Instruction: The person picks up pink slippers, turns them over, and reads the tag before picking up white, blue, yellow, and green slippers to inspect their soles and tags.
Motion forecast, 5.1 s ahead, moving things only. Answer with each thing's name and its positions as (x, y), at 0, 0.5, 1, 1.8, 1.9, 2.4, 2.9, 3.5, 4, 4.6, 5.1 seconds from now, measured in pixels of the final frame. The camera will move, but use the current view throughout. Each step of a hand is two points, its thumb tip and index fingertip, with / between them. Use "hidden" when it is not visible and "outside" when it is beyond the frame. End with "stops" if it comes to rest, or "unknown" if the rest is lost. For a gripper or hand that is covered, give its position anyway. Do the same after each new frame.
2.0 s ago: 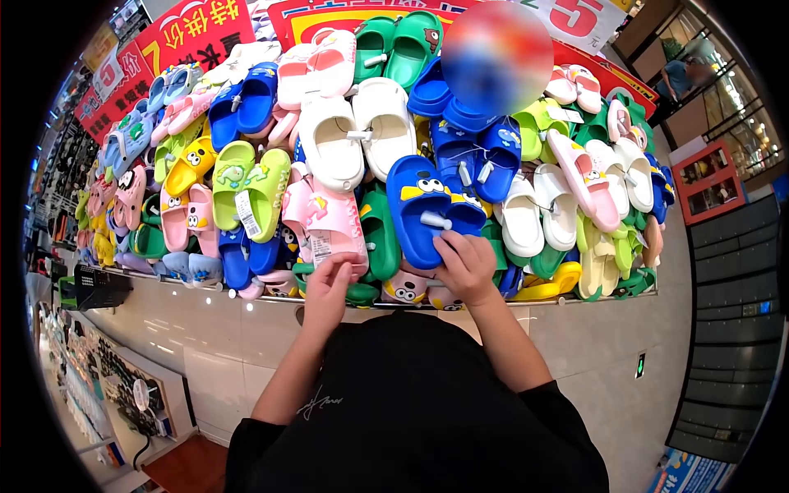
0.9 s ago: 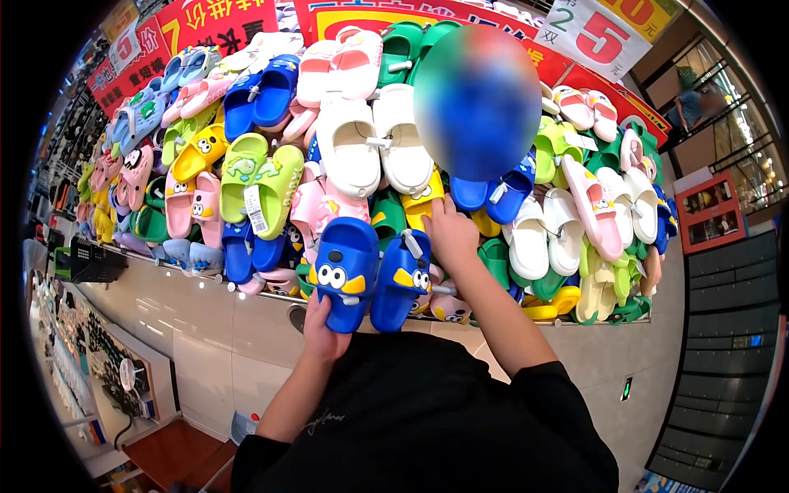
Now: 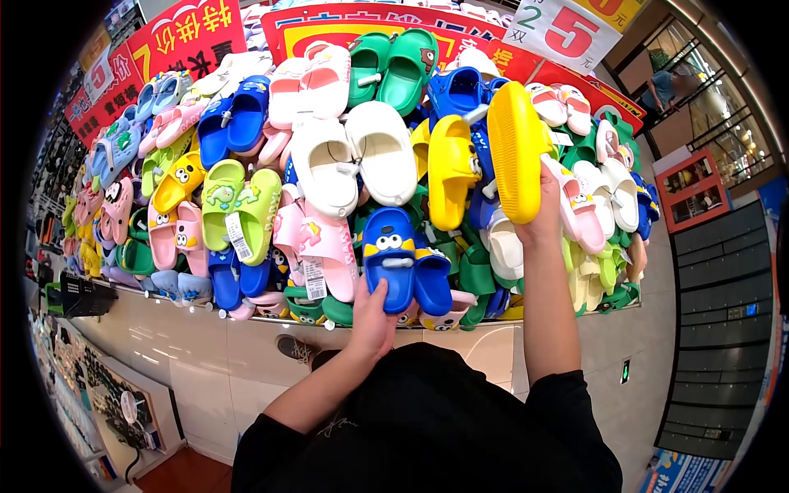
pair of blue slippers with cartoon eyes: (404, 263) (424, 247) (427, 226) (428, 229) (428, 232) (425, 226) (425, 227) (400, 241) stops
pair of yellow slippers with cartoon eyes: (487, 160) (569, 208) (559, 247) (559, 258) (552, 254) (513, 233) (520, 247) (447, 283) (224, 375) (184, 414) (136, 362)
left hand: (380, 276)/(383, 262) (406, 265)/(408, 250) (415, 252)/(414, 215) (422, 240)/(419, 237) (424, 239)/(424, 239) (430, 237)/(446, 257) (430, 234)/(419, 240) (363, 250)/(394, 236) (194, 370)/(217, 343) (174, 404)/(181, 385) (134, 350)/(141, 330)
right hand: (515, 166)/(509, 150) (585, 221)/(576, 202) (571, 259)/(572, 245) (570, 268)/(572, 258) (566, 262)/(568, 251) (535, 242)/(537, 224) (535, 261)/(537, 243) (443, 302)/(441, 283) (223, 384)/(217, 373) (188, 444)/(169, 430) (137, 361)/(119, 340)

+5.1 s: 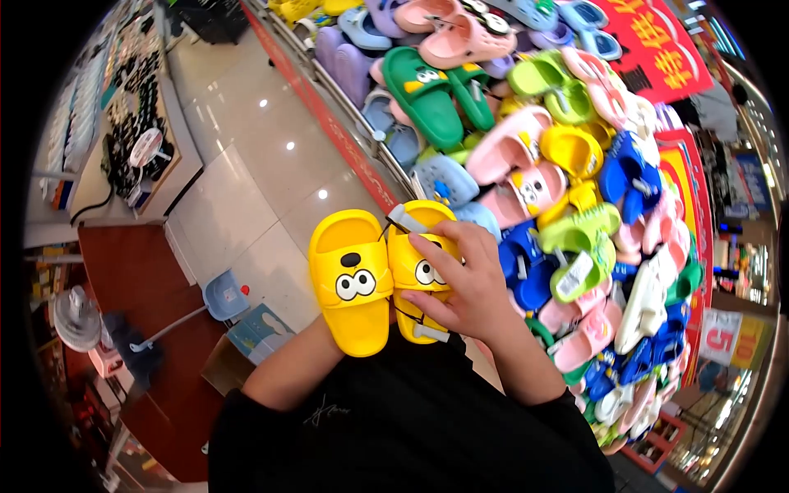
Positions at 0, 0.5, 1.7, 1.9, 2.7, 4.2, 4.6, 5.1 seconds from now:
pair of yellow slippers with cartoon eyes: (385, 277) (331, 250) (251, 329) (238, 333) (244, 328) (313, 206) (404, 115) (461, 100)
left hand: (382, 246)/(421, 234) (314, 228)/(354, 209) (239, 303)/(278, 264) (216, 308)/(257, 263) (233, 302)/(266, 263) (250, 223)/(244, 189) (313, 100)/(331, 82) (396, 73)/(407, 66)
right hand: (412, 296)/(418, 243) (349, 273)/(344, 213) (314, 354)/(294, 332) (316, 360)/(294, 346) (272, 390)/(257, 384) (382, 235)/(377, 191) (486, 138)/(464, 115) (508, 110)/(513, 98)

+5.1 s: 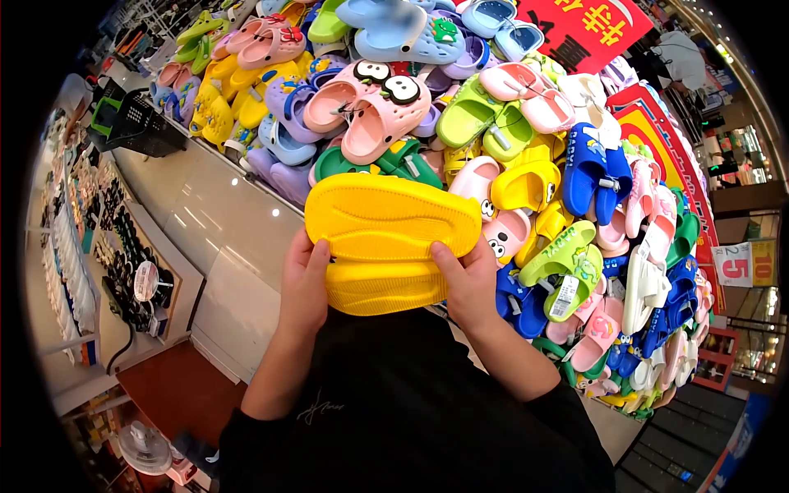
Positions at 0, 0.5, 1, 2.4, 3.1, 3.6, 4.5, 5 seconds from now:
pair of yellow slippers with cartoon eyes: (390, 244) (393, 244) (393, 254) (339, 249) (336, 248) (315, 246) (357, 256) (380, 278)
left hand: (324, 238)/(331, 216) (354, 255)/(340, 214) (356, 267)/(339, 219) (294, 238)/(300, 213) (291, 236)/(294, 209) (267, 244)/(266, 217) (310, 248)/(310, 212) (338, 257)/(345, 225)
right hand: (432, 246)/(437, 215) (442, 241)/(441, 222) (445, 256)/(444, 234) (343, 309)/(375, 230) (346, 302)/(372, 227) (324, 298)/(344, 224) (389, 277)/(392, 250) (421, 306)/(423, 281)

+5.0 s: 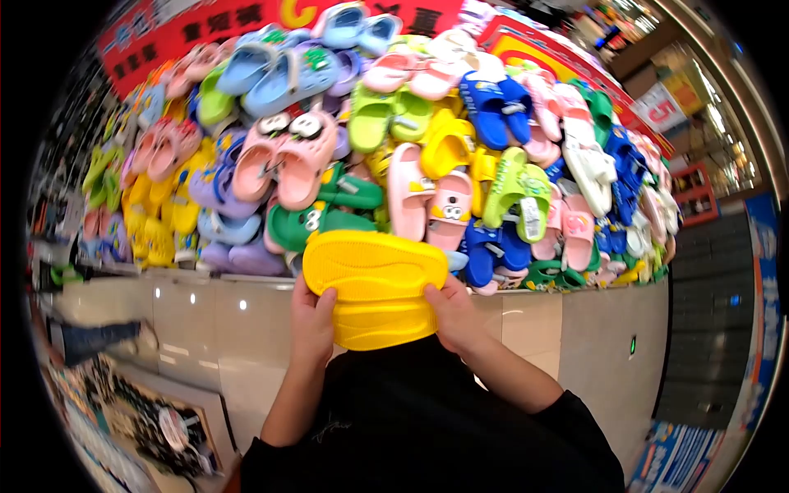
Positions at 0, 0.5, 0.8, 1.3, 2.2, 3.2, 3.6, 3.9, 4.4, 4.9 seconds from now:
pair of yellow slippers with cartoon eyes: (377, 287) (496, 294) (598, 293) (646, 218) (611, 216) stops
pair of lime green dinosaur slippers: (518, 195) (518, 195) (518, 195) (518, 192) (523, 216) (489, 261) (455, 281) (458, 278) (476, 277) (472, 269)
left hand: (335, 288)/(325, 260) (466, 273)/(470, 263) (497, 249)/(493, 228) (517, 199)/(498, 173) (527, 233)/(504, 207) (437, 264)/(465, 235) (418, 270)/(449, 256) (427, 266)/(458, 248) (454, 276)/(481, 253) (457, 260)/(484, 242)
right hand: (424, 285)/(414, 266) (532, 309)/(528, 297) (619, 309)/(617, 303) (645, 236)/(655, 233) (602, 242)/(607, 227) (552, 254)/(532, 225) (519, 283)/(520, 237) (517, 276)/(520, 248) (546, 297)/(538, 291) (547, 283)/(538, 278)

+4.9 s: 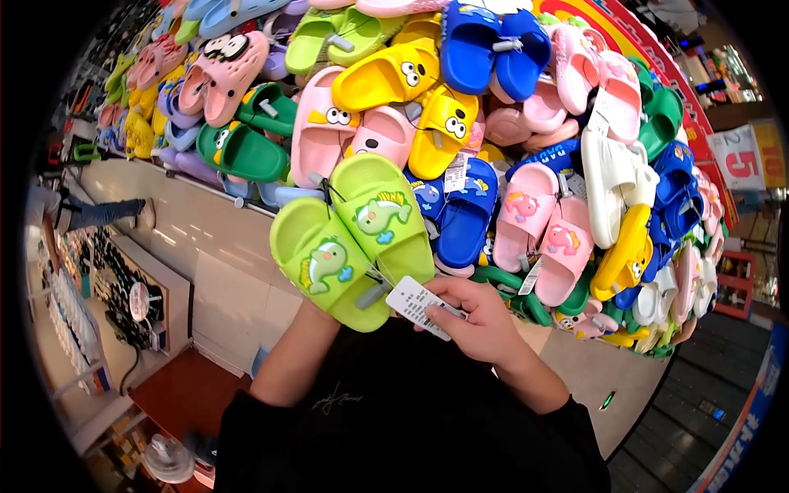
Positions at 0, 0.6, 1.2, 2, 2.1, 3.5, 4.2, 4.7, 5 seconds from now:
pair of lime green dinosaur slippers: (353, 239) (430, 259) (388, 268) (314, 165) (315, 163) (420, 232) (378, 237) (372, 259) (385, 273)
left hand: (323, 219)/(380, 209) (391, 234)/(452, 243) (349, 246)/(418, 239) (295, 138)/(347, 150) (290, 136)/(337, 144) (371, 204)/(423, 212) (332, 208)/(386, 211) (328, 235)/(378, 222) (329, 254)/(382, 233)
right hand: (431, 305)/(422, 291) (469, 320)/(460, 305) (414, 326)/(406, 308) (311, 222)/(324, 209) (304, 218)/(320, 203) (430, 307)/(435, 275) (387, 322)/(392, 280) (403, 316)/(388, 303) (415, 346)/(407, 305)

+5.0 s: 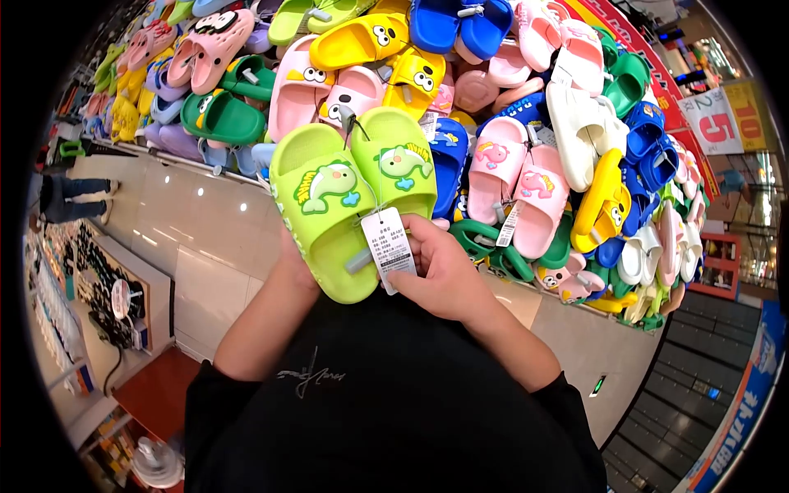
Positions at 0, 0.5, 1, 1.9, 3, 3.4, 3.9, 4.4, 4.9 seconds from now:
pair of lime green dinosaur slippers: (354, 196) (386, 237) (378, 232) (256, 128) (480, 112) (481, 101) (471, 136) (458, 120) (436, 112)
pair of yellow slippers with cartoon eyes: (385, 59) (385, 59) (385, 59) (385, 59) (385, 59) (383, 64) (380, 71) (319, 24) (314, 51)
left hand: (300, 180)/(351, 162) (330, 219)/(367, 193) (320, 220)/(359, 193) (244, 118)/(278, 118) (406, 63)/(398, 37) (408, 83)/(417, 40) (393, 57)/(405, 27) (309, 6)/outside (303, 38)/(307, 21)
right hand: (386, 273)/(377, 229) (429, 296)/(414, 265) (416, 292)/(404, 263) (248, 167)/(260, 148) (452, 149)/(479, 125) (465, 120)/(483, 100) (462, 121)/(482, 122) (463, 110)/(469, 107) (437, 94)/(452, 94)

